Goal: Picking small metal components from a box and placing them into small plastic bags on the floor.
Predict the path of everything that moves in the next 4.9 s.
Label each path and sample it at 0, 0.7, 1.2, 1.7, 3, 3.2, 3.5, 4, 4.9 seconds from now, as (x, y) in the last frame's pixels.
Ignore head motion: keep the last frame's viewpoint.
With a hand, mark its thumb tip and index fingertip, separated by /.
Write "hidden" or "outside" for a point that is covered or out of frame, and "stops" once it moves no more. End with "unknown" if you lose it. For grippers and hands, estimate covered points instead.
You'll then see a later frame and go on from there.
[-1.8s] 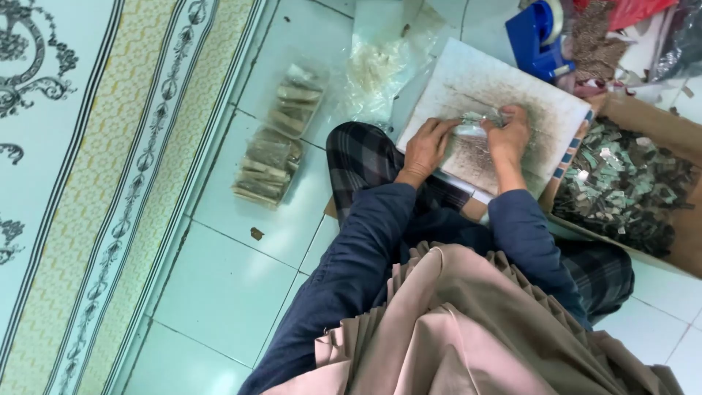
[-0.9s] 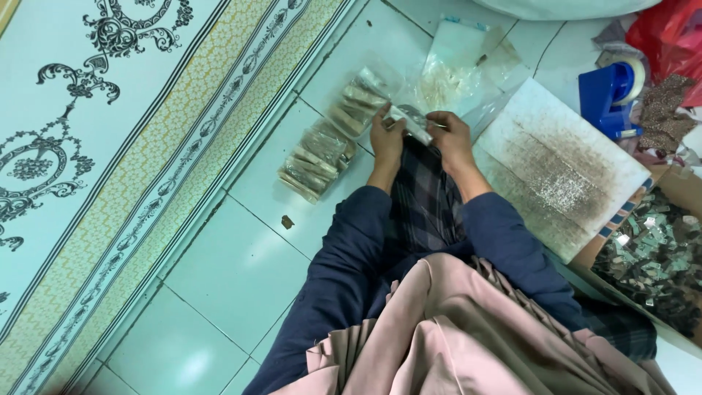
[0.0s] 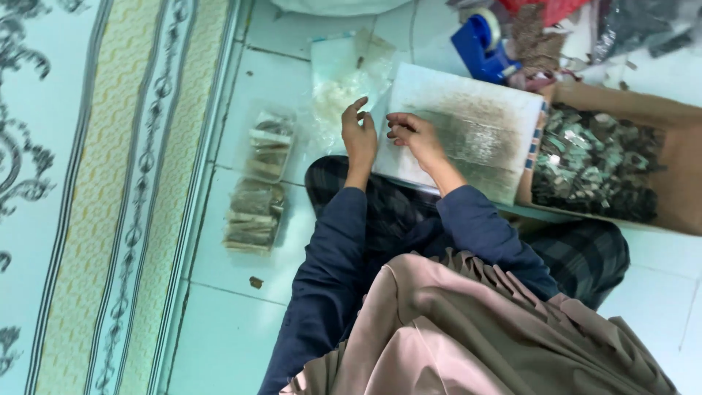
brown patterned cloth: (537, 42) (548, 26) (598, 1) (563, 185) (496, 149) (540, 172) (529, 167) (542, 200) (568, 136)
left hand: (364, 116)/(363, 99) (491, 135)/(496, 128) (490, 147)/(491, 140) (509, 155)/(514, 155) (481, 147)/(493, 156) (540, 182)/(537, 174) (505, 159)/(507, 164) (537, 187)/(515, 180) (572, 154)/(563, 153)
right hand: (393, 127)/(389, 116) (542, 75)/(544, 71) (629, 11)/(619, 2) (683, 205)/(648, 169) (611, 204)/(536, 181) (612, 196)/(551, 175) (589, 193)/(528, 170) (546, 194)/(512, 203) (593, 151)/(584, 129)

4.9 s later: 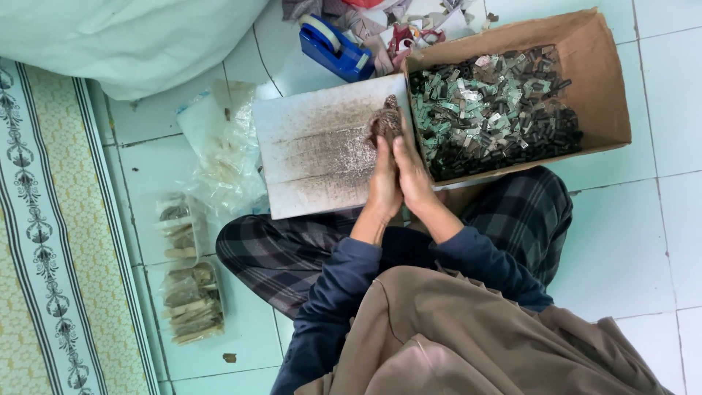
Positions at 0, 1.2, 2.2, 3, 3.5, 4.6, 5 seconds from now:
brown patterned cloth: (385, 123) (404, 27) (383, 23) stops
left hand: (393, 140)/(401, 135) (377, 142)/(388, 135) (433, 119)/(436, 86) (460, 104)/(463, 94) (465, 100)/(465, 89) (462, 98)/(463, 86) (465, 95)/(466, 84)
right hand: (400, 135)/(400, 108) outside (458, 102)/(468, 71) (471, 98)/(468, 87) (484, 89)/(481, 74) (474, 98)/(474, 78) (476, 92)/(476, 79)

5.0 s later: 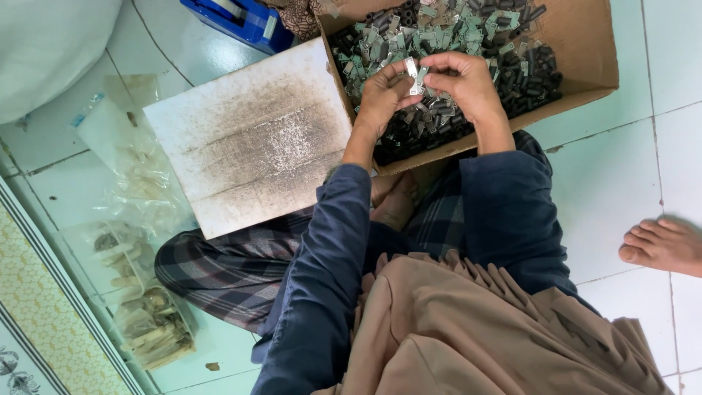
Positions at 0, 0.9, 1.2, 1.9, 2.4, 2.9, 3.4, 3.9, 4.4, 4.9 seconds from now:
bunch of small metal clips: (415, 77) (244, 128) (249, 132) (240, 134) stops
bunch of small metal clips: hidden hidden hidden hidden (402, 80) (412, 77) (404, 69) (410, 65) (409, 64) (362, 76)
left hand: (413, 81)/(413, 66) (220, 149)/(218, 132) (221, 144)/(215, 122) (389, 88)/(384, 61) (397, 92)/(396, 78) (404, 70)/(407, 72) (397, 67)/(401, 64) (399, 64)/(402, 62) (402, 63)/(404, 63) (355, 76)/(362, 76)
right hand: (422, 82)/(420, 64) (239, 133)/(227, 126) (254, 124)/(241, 118) (428, 60)/(418, 50) (403, 85)/(402, 70) (424, 69)/(418, 55) (428, 64)/(424, 49) (426, 65)/(422, 43) (425, 66)/(418, 41) (375, 81)/(361, 60)

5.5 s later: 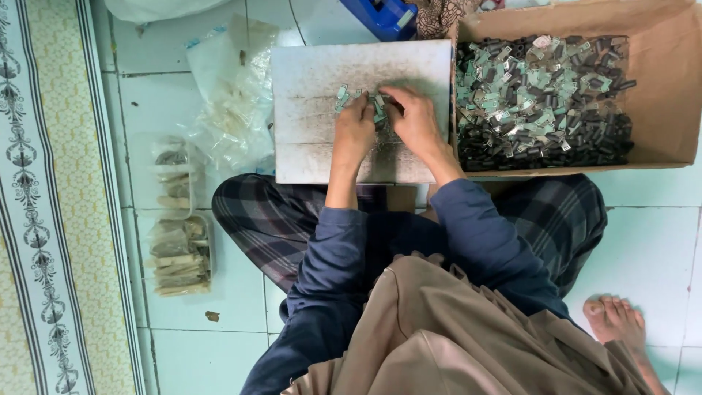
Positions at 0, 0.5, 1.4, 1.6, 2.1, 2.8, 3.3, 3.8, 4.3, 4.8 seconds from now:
bunch of small metal clips: hidden hidden hidden (492, 118) (514, 98) (513, 100) (516, 98) (516, 96) (359, 116) (347, 115)
left hand: (370, 101)/(366, 92) (366, 102)/(358, 94) (479, 128)/(489, 99) (488, 129)/(490, 110) (518, 100)/(515, 88) (509, 108)/(513, 82) (513, 118)/(516, 72) (513, 110)/(524, 80) (361, 125)/(358, 105) (331, 111)/(334, 86)
right hand: (387, 101)/(378, 85) (399, 103)/(390, 92) (502, 124)/(501, 103) (506, 118)/(498, 111) (523, 102)/(534, 78) (536, 92)/(542, 76) (542, 87)/(546, 72) (535, 83)/(537, 67) (368, 107)/(363, 93) (366, 105)/(354, 95)

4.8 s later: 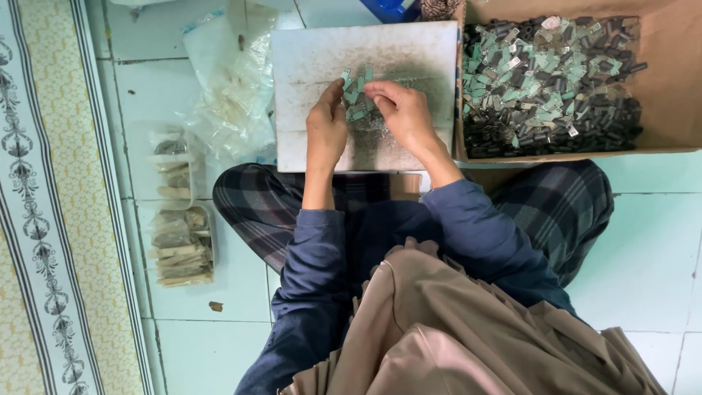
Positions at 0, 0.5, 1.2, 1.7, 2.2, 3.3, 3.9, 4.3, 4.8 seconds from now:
bunch of small metal clips: hidden hidden hidden (514, 83) (520, 73) (529, 68) (528, 65) (495, 72) (364, 104)
left hand: (341, 103)/(344, 77) (488, 88)/(495, 85) (468, 106)/(472, 98) (507, 80)/(515, 70) (511, 66)/(515, 69) (521, 65)/(524, 62) (520, 65)/(525, 57) (483, 75)/(485, 69) (348, 114)/(349, 92)
right hand: (376, 97)/(364, 86) (526, 82)/(518, 77) (500, 104)/(501, 98) (530, 81)/(527, 68) (546, 67)/(545, 58) (546, 64)/(537, 68) (541, 64)/(539, 57) (502, 75)/(498, 72) (386, 103)/(380, 92)

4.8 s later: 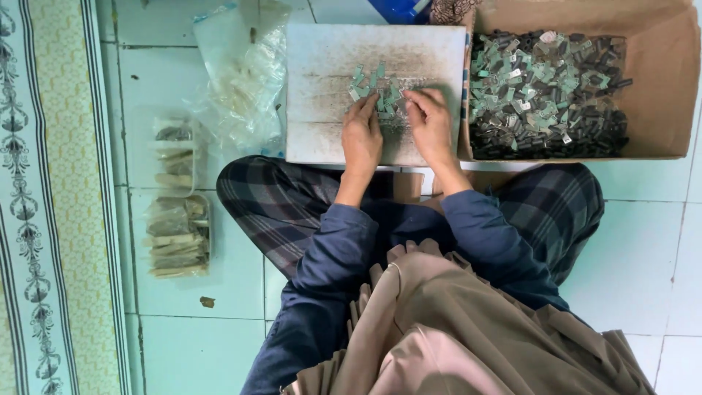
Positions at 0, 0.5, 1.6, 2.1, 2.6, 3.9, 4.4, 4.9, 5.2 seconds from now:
bunch of small metal clips: (389, 103) (380, 115) stops
small empty clear plastic bag: hidden hidden (234, 101) (241, 144) (329, 224) (356, 191) (333, 153) (333, 143) (345, 143)
left hand: (374, 111)/(376, 91) (303, 128)/(309, 113) (235, 110)/(233, 108) (222, 146)/(227, 151) (279, 237)/(285, 233) (354, 190)/(352, 176) (337, 161)/(352, 159) (318, 140)/(331, 125) (337, 134)/(348, 116)
right hand: (409, 104)/(405, 93) (335, 118)/(324, 113) (252, 132)/(248, 134) (280, 120)/(259, 113) (367, 134)/(351, 114) (363, 200)/(363, 163) (373, 119)/(368, 92) (396, 97)/(393, 89) (385, 96)/(383, 89)

